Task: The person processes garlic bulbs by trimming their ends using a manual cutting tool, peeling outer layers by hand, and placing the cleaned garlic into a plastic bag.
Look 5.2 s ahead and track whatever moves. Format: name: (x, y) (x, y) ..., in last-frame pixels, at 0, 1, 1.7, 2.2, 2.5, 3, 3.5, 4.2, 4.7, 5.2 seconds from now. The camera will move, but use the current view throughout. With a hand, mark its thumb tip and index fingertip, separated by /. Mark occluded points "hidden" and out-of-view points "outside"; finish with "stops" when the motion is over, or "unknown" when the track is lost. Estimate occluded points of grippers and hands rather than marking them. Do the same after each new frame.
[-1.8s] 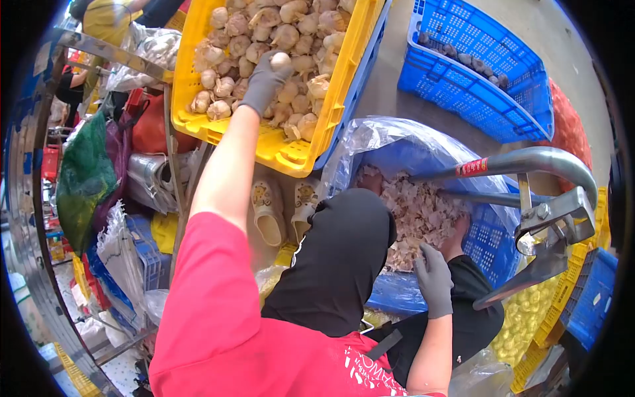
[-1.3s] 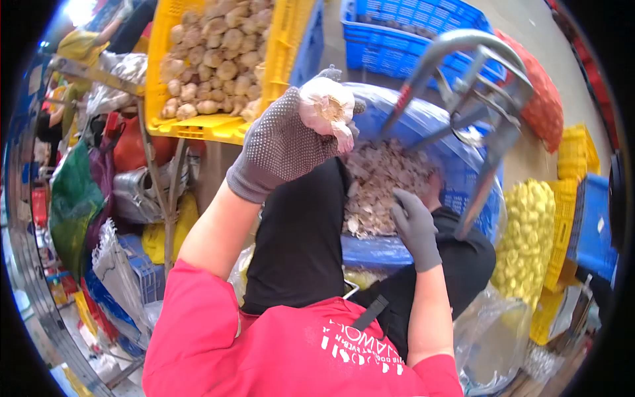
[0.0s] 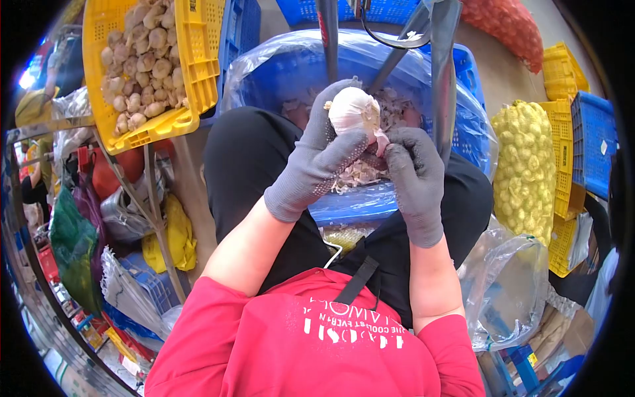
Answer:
pinkish-white garlic bulb: (354, 112) (356, 115) (370, 81) (394, 75) (399, 69) (396, 67) (395, 63) (394, 130) (370, 137) (389, 135)
metal cutter lever handle: (443, 84) (443, 84) (456, 91) (480, 97) (481, 94) (457, 80) (440, 79) (442, 99) stops
left hand: (360, 132)/(352, 89) (364, 139)/(360, 104) (335, 77)/(376, 67) (335, 56)/(404, 61) (356, 51)/(409, 57) (355, 50)/(406, 58) (361, 41)/(414, 53) (383, 125)/(383, 102) (371, 131)/(378, 123) (387, 133)/(391, 116)
right hand: (389, 149)/(383, 142) (385, 148)/(379, 140) (461, 172)/(456, 139) (526, 186)/(493, 150) (519, 188)/(497, 149) (469, 183)/(465, 146) (439, 151)/(440, 123) (403, 160)/(406, 139) (371, 133)/(384, 133) (396, 134)/(387, 121)

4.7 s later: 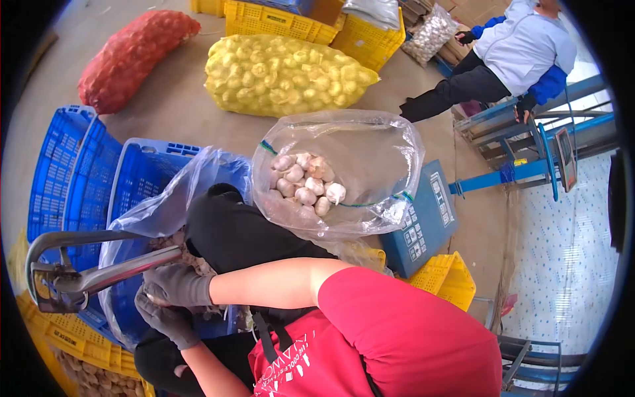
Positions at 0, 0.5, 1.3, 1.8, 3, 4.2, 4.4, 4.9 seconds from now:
pinkish-white garlic bulb: (156, 295) (150, 289) (149, 303) (147, 307) (142, 308) (134, 319) (134, 320) (130, 324)
left hand: (149, 297)/(148, 285) (141, 302)/(135, 288) (136, 313)/(132, 296) (162, 304)/(128, 296) (150, 311)/(132, 304) (148, 322)/(117, 312) (144, 329)/(114, 317) (148, 326)/(115, 313)
right hand: (154, 293)/(157, 280) (152, 281)/(148, 277) (142, 280)/(146, 279) (140, 303)/(141, 294) (145, 297)/(143, 294) (131, 313)/(129, 307) (131, 304)/(132, 302) (137, 324)/(130, 313)

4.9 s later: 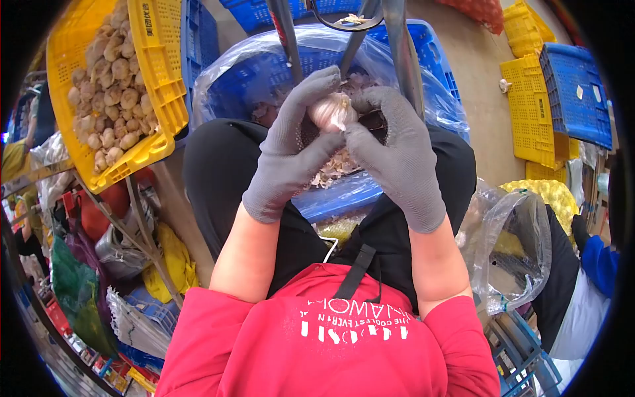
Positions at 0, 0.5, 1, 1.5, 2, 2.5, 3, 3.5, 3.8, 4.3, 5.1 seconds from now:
pinkish-white garlic bulb: (332, 112) (343, 129) (320, 130) (311, 123) (306, 112) (316, 107) (312, 111) (317, 123) (373, 139) hidden hidden
left hand: (345, 144)/(332, 81) (356, 149)/(351, 87) (337, 133)/(325, 101) (292, 116)/(311, 93) (279, 96)/(310, 81) (310, 99)/(313, 76) (308, 104)/(309, 80) (317, 115)/(314, 96) (315, 107)/(320, 86) (269, 97)/(272, 76) (128, 67)/(114, 60)
right hand: (350, 128)/(357, 110) (352, 130)/(356, 116) (343, 123)/(337, 114) (328, 116)/(324, 115) (352, 115)/(352, 101) (332, 122)/(342, 90) (336, 131)/(344, 126) (307, 149)/(325, 98) (355, 149)/(377, 112) (517, 235)/(525, 223) (425, 139)/(428, 130)

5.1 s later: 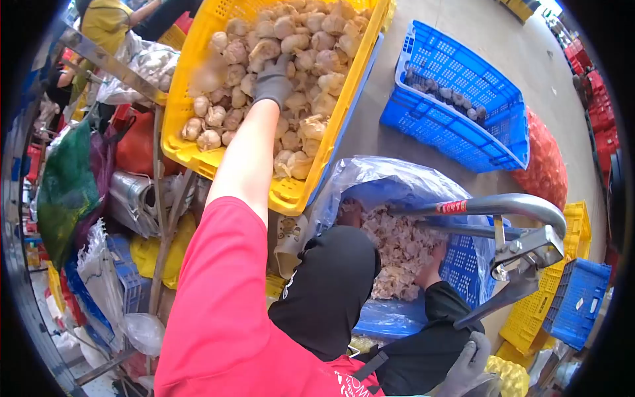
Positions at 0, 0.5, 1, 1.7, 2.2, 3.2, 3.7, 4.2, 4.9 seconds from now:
large cream-white garlic bulb: hidden (347, 165) (457, 313) (474, 299) (483, 292) (493, 298) (484, 285) (476, 283) (473, 285)
metal cutter lever handle: (499, 301) (499, 301) (495, 298) (513, 328) (514, 328) (497, 301) (489, 282) (500, 299) (505, 306)
left hand: (294, 79)/(285, 56) (326, 178)/(339, 123) (444, 348)/(467, 267) (471, 319)/(478, 273) (478, 310)/(488, 276) (498, 310)/(492, 286) (485, 298)/(485, 264) (478, 297)/(478, 258) (474, 271)/(476, 274)
right hand: (474, 342)/(477, 336) (468, 348)/(471, 339) (465, 331)/(493, 314) (507, 376)/(516, 345) (507, 379)/(514, 346) (469, 352)/(486, 328) (468, 321)/(478, 302) (486, 349)/(481, 327) (494, 360)/(488, 338)

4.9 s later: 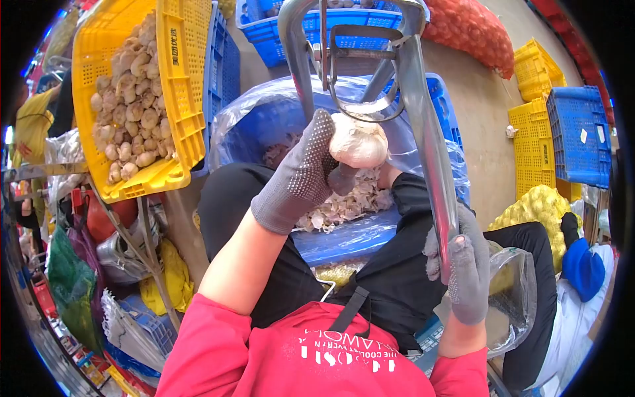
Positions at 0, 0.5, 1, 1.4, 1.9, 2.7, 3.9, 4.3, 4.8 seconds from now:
large cream-white garlic bulb: (357, 141) (357, 134) (354, 140) (354, 137) (354, 138) (352, 139) (345, 182) (354, 177) (353, 172)
metal cutter lever handle: (429, 144) (433, 145) (432, 146) (434, 143) (435, 142) (412, 147) stops
left hand: (333, 122)/(358, 128) (330, 117)/(363, 125) (324, 114)/(355, 120) (314, 105)/(365, 126) (320, 108)/(367, 121) (331, 109)/(359, 109) (323, 160)/(335, 161) (362, 182)/(352, 157) (337, 160)/(350, 151)
right hand: (463, 231)/(442, 202) (466, 237)/(445, 206) (465, 237)/(446, 205) (464, 237)/(445, 206) (460, 248)/(450, 209) (413, 205)/(414, 181) (345, 180)/(350, 173) (358, 177)/(367, 159) (357, 164)/(354, 165)

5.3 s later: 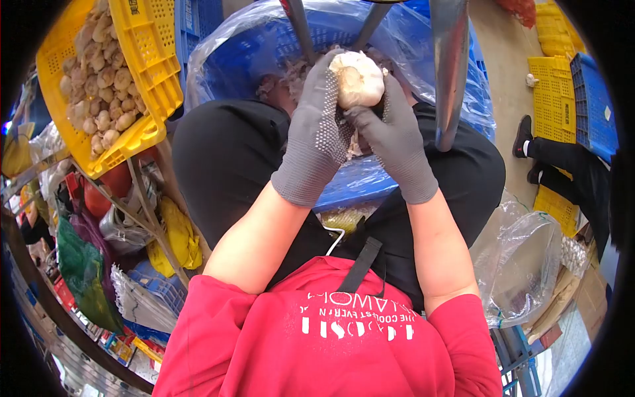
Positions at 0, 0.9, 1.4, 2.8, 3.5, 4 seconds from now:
large cream-white garlic bulb: (356, 80) (357, 85) (353, 89) (352, 99) (348, 100) (346, 106)
left hand: (324, 76)/(343, 53) (342, 91)/(338, 61) (363, 98)/(344, 65) (369, 131)/(351, 71) (364, 128)/(343, 74) (363, 128)/(347, 78)
right hand: (348, 106)/(363, 71) (381, 97)/(371, 90) (380, 97)/(376, 84) (373, 105)/(373, 97) (379, 104)/(375, 97) (376, 113)/(376, 113)

